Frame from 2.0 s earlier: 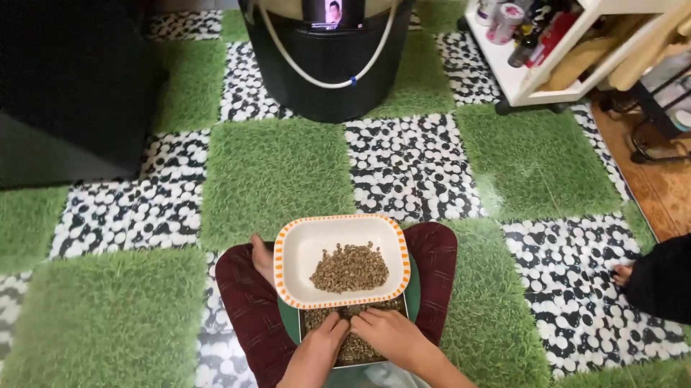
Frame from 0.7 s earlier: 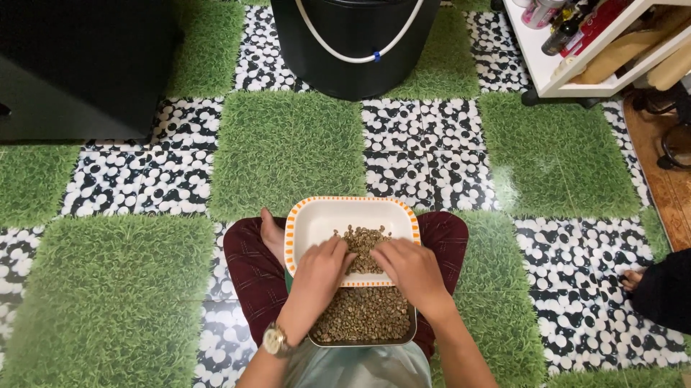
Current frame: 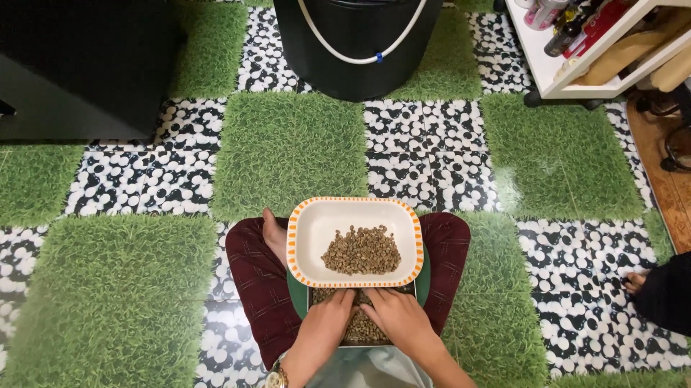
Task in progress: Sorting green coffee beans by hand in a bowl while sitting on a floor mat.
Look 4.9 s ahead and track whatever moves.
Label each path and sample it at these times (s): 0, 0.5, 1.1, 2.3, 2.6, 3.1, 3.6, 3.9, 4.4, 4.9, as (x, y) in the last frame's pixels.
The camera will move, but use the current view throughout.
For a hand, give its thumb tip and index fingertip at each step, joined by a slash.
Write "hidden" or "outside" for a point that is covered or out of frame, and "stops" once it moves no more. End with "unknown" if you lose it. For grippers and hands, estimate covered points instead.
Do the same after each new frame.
left hand: (350, 310)/(347, 297) (355, 308)/(350, 304) (356, 310)/(351, 306) (348, 329)/(345, 325) (348, 329)/(346, 325) (353, 260)/(349, 252) (362, 292)/(360, 281) (344, 316)/(335, 304) (338, 317)/(343, 303) (347, 319)/(348, 313)
right hand: (365, 307)/(371, 295) (366, 306)/(370, 302) (366, 309)/(370, 305) (365, 324)/(373, 321) (371, 325)/(374, 323) (381, 260)/(383, 250) (365, 312)/(373, 299) (362, 312)/(367, 305) stops

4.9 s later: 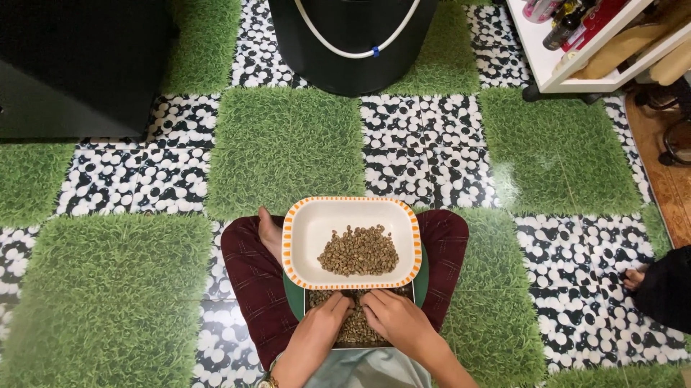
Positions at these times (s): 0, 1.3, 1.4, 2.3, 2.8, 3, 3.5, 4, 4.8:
left hand: (347, 317)/(348, 310) (350, 321)/(340, 305) (351, 317)/(340, 293) (353, 306)/(348, 304) (355, 312)/(351, 305) (354, 311)/(349, 303) (355, 315)/(352, 310) (356, 308)/(346, 307) (342, 314)/(333, 299)
right hand: (367, 311)/(366, 306) (376, 321)/(379, 302) (371, 320)/(377, 299) (365, 309)/(367, 302) (362, 312)/(365, 304) (362, 312)/(366, 307) (362, 309)/(365, 307) (373, 293)/(372, 287) (371, 319)/(376, 298)

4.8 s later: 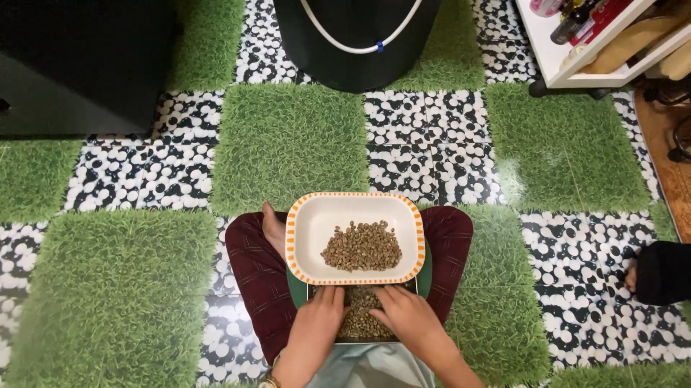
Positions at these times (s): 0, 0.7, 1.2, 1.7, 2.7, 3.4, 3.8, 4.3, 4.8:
left hand: (344, 309)/(335, 294) (351, 311)/(349, 305) (346, 317)/(356, 298) (342, 267)/(347, 246) (348, 310)/(340, 297) (352, 306)/(350, 296) (353, 311)/(352, 299) stops
right hand: (372, 314)/(378, 293) (366, 308)/(369, 301) (367, 307)/(372, 306) (380, 260)/(388, 259) (370, 305)/(376, 290) (361, 308)/(371, 300) stops

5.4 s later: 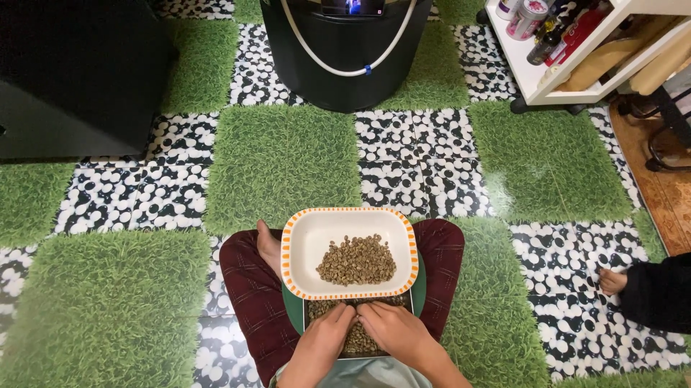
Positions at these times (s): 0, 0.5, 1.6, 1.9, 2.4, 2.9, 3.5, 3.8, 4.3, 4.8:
handful of green coffee beans: hidden hidden (355, 308) (357, 304) (361, 317) (362, 310) (354, 272) (356, 282) hidden hidden
left hand: (353, 326)/(348, 322) (354, 324)/(347, 321) (349, 318)/(348, 310) (345, 315)/(349, 305) (355, 324)/(355, 318) (356, 321)/(355, 312) (354, 281)/(349, 271) (342, 277)/(335, 272) (379, 317)/(379, 313) (458, 333)/(457, 335)
right hand: (362, 321)/(366, 318) (359, 323)/(364, 320) (362, 319)/(368, 311) (364, 316)/(367, 309) (366, 325)/(370, 322) (371, 300)/(374, 292) (358, 275)/(363, 273) (365, 293)/(368, 282) (364, 350)/(362, 343) outside

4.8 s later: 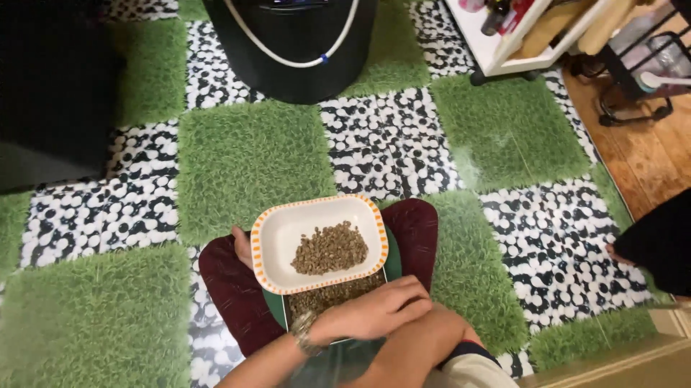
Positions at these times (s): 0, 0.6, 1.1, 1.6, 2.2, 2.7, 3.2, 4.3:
left hand: (423, 312)/(425, 314) (390, 336)/(385, 338) (317, 318)/(318, 304) (325, 319)/(325, 307) (320, 320)/(328, 305) (328, 327)/(328, 319) (301, 288)/(306, 265) (327, 318)/(322, 315)
right hand: outside outside (341, 326)/(342, 309) (512, 355)/(565, 332) (346, 310)/(347, 299) (341, 320)/(346, 314) (340, 275)/(339, 263) (338, 315)/(342, 310)

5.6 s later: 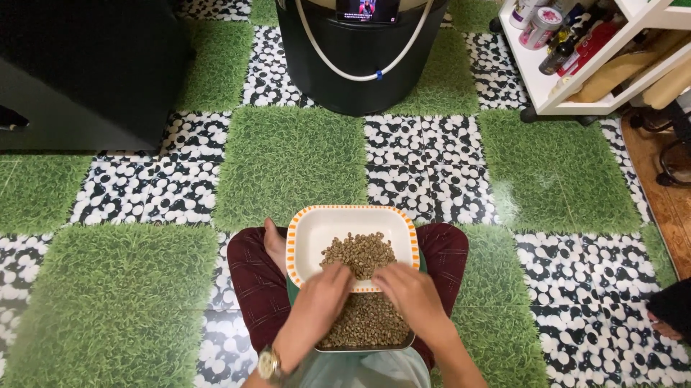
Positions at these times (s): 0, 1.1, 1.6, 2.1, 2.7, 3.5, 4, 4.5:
left hand: (351, 282)/(346, 281) (352, 319)/(350, 311) (354, 320)/(351, 315) (333, 279)/(345, 257) (327, 277)/(343, 249) (350, 315)/(348, 302) (351, 321)/(350, 314) (344, 326)/(352, 314)
right hand: (377, 282)/(377, 276) (365, 317)/(371, 312) (369, 314)/(370, 310) (375, 267)/(377, 262) (380, 270)/(377, 256) (366, 317)/(369, 301) (366, 316)/(371, 314) (370, 317)/(368, 312)

